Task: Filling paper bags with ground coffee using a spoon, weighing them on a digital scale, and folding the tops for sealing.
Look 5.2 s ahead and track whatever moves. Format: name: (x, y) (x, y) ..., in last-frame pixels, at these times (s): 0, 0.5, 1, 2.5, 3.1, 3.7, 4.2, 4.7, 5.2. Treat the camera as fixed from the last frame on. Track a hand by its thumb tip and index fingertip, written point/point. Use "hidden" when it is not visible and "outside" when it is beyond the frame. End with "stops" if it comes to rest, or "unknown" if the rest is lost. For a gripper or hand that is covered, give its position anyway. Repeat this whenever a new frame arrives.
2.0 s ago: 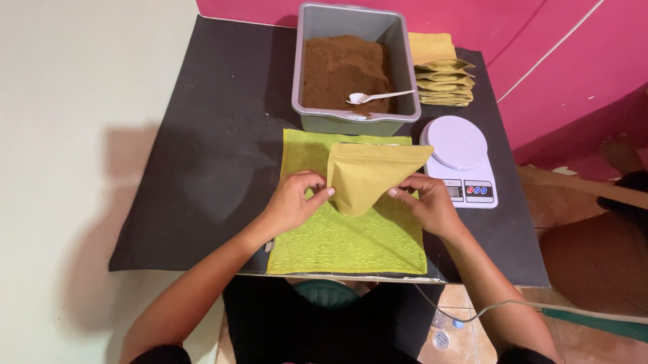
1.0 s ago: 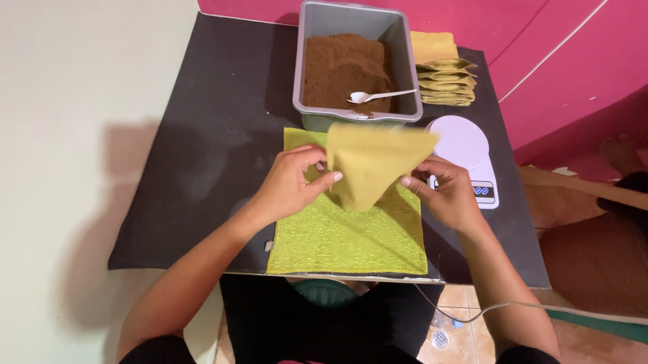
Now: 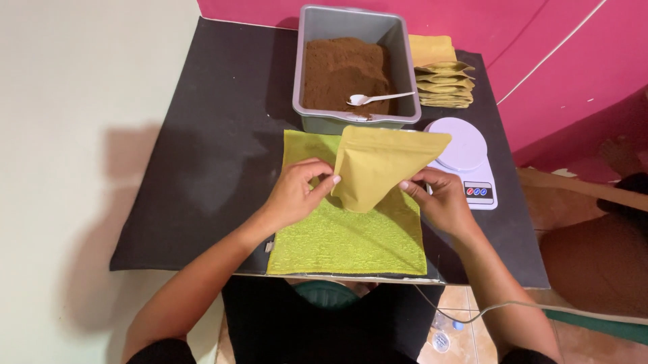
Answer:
filled kraft paper pouch: (377, 164) (390, 137) (373, 168) (389, 142) (372, 175) (376, 165) (388, 142) (359, 169) (356, 169)
left hand: (333, 181)/(335, 186) (335, 161)/(337, 166) (328, 183)/(331, 170) (334, 168)/(336, 172) (330, 189)/(335, 183) (334, 178)/(338, 184) (337, 161)/(339, 167) (326, 185)/(324, 173) (368, 201)/(315, 143)
right hand: (397, 186)/(401, 187) (404, 165)/(406, 165) (397, 189)/(401, 180) (405, 169)/(406, 168) (396, 193)/(399, 184) (397, 182)/(399, 180) (408, 165)/(411, 162) (397, 194)/(399, 177) (376, 187)/(378, 190)

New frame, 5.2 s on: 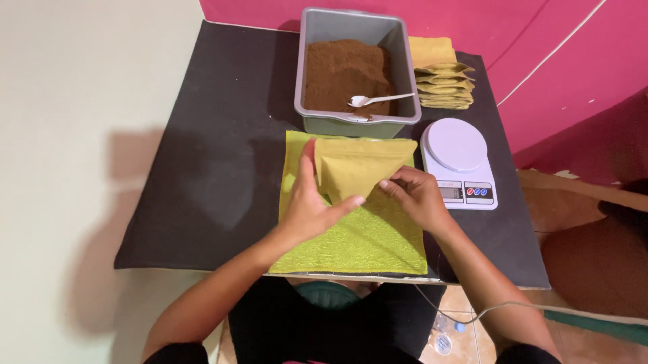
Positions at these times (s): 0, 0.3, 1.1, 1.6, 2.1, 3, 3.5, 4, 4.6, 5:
filled kraft paper pouch: (356, 167) (344, 169) (294, 200) (196, 112) (180, 68) (211, 40) (211, 37) (246, 37) (265, 26) (265, 19)
left hand: (368, 198)/(315, 142) (358, 198)/(312, 151) (309, 243)/(302, 206) (236, 163)/(206, 136) (221, 112)/(187, 98) (227, 77)/(191, 67) (239, 76)/(211, 68) (248, 78)/(235, 66) (272, 87)/(280, 61) (273, 85)/(283, 58)
right hand: (376, 185)/(378, 188) (368, 185)/(376, 193) (348, 217)/(343, 204) (444, 191)/(444, 183) (493, 207)/(491, 206) (494, 224)/(491, 222) (491, 223)/(489, 221) (488, 225)/(485, 224) stops

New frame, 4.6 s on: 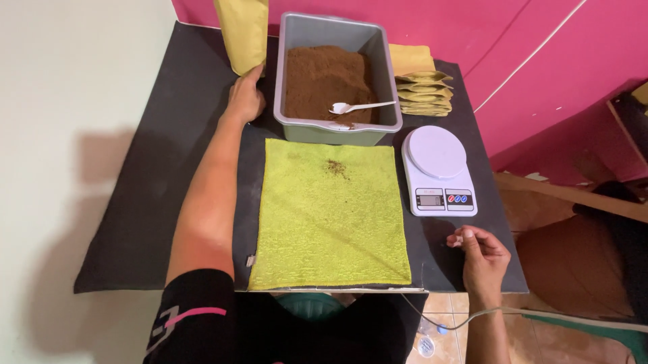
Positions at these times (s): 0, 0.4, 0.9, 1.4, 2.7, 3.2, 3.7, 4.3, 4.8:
filled kraft paper pouch: (244, 32) (244, 26) (229, 23) stops
foil-lined kraft paper pouch: (412, 60) (412, 60) (412, 60) (412, 60) (407, 90) (297, 207) (294, 229) (329, 226) (333, 226)
left hand: (253, 93)/(261, 67) (254, 90)/(265, 64) (254, 98)/(255, 83) (226, 163)/(232, 154) (322, 165)/(325, 148) (283, 184)/(311, 144) (300, 272)/(321, 145) (329, 287)/(336, 159) (330, 289)/(339, 159)
right hand: (467, 232)/(464, 229) (466, 234)/(462, 230) (474, 208)/(472, 213) (436, 98)/(432, 81) (424, 173)/(418, 149) (344, 269)/(324, 259) (343, 273)/(334, 268) (359, 194)/(362, 184) (362, 197)/(363, 193)

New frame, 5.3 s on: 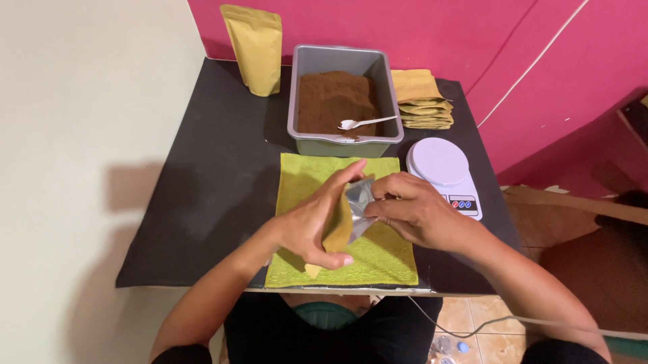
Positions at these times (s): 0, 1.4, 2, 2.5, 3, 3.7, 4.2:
foil-lined kraft paper pouch: (342, 222) (345, 219) (354, 207) (353, 192) (353, 196) (354, 212) (337, 211)
left hand: (344, 263)/(357, 155) (318, 271)/(344, 168) (324, 272)/(339, 169) (299, 230)/(302, 203) (303, 219)/(302, 221) (357, 271)/(354, 163) (345, 242)/(351, 172)
right hand: (371, 212)/(367, 212) (383, 212)/(391, 224) (388, 210)/(394, 213) (399, 174)/(385, 179) (402, 180)/(384, 181) (391, 236)/(384, 235) (354, 250)/(341, 213)

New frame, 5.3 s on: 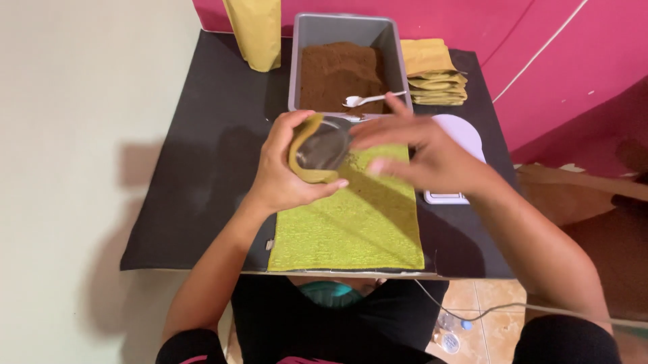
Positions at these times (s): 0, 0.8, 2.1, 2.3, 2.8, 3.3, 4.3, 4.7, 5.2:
foil-lined kraft paper pouch: (318, 152) (319, 165) (321, 137) (315, 137) (318, 141) (319, 141) (334, 125) (329, 126) (317, 121)
white plastic spoon: (368, 99) (368, 99) (364, 96) (366, 72) (340, 87) (359, 99) (369, 95) (366, 95) (377, 81)
left hand: (346, 184)/(313, 114) (347, 203)/(317, 124) (338, 177)/(319, 98) (333, 178)/(312, 97) (335, 183)/(314, 98) (341, 187)/(320, 103) (353, 170)/(338, 89) (350, 170)/(331, 88) (339, 165)/(317, 83)
right hand: (371, 171)/(355, 152) (338, 190)/(338, 167) (390, 91)/(388, 95) (395, 75)/(390, 71) (369, 87)/(360, 87) (378, 90)/(383, 92) (382, 95)/(380, 95) (380, 95)/(378, 95) (397, 79)/(393, 79)

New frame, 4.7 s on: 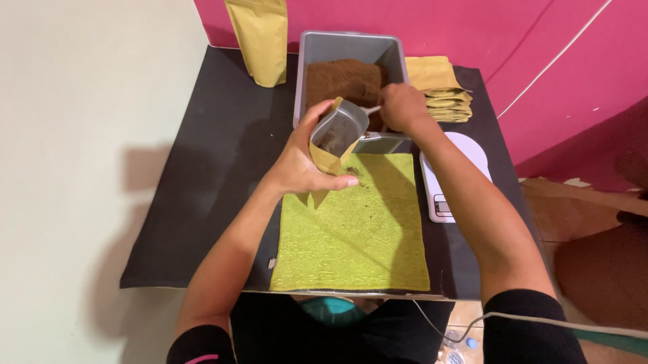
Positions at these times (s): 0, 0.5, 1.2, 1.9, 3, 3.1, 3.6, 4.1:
foil-lined kraft paper pouch: (335, 142) (324, 137) (323, 142) (321, 140) (297, 122) (298, 120) (307, 112) (316, 119)
white plastic spoon: (372, 109) (383, 95) (358, 112) (355, 110) (372, 93) (376, 91) (386, 78) (380, 77)
left hand: (356, 185)/(338, 103) (345, 181)/(324, 99) (341, 179)/(323, 103) (341, 176)/(317, 100) (323, 145)/(300, 79) (318, 140)/(300, 74) (328, 134)/(309, 67) (350, 135)/(315, 70)
right hand: (384, 107)/(383, 107) (402, 92)/(398, 92) (368, 109)/(367, 109) (361, 111)/(361, 113) (386, 94)/(385, 91) (395, 90)/(390, 88) (406, 77)/(403, 73) (405, 72)/(401, 70)

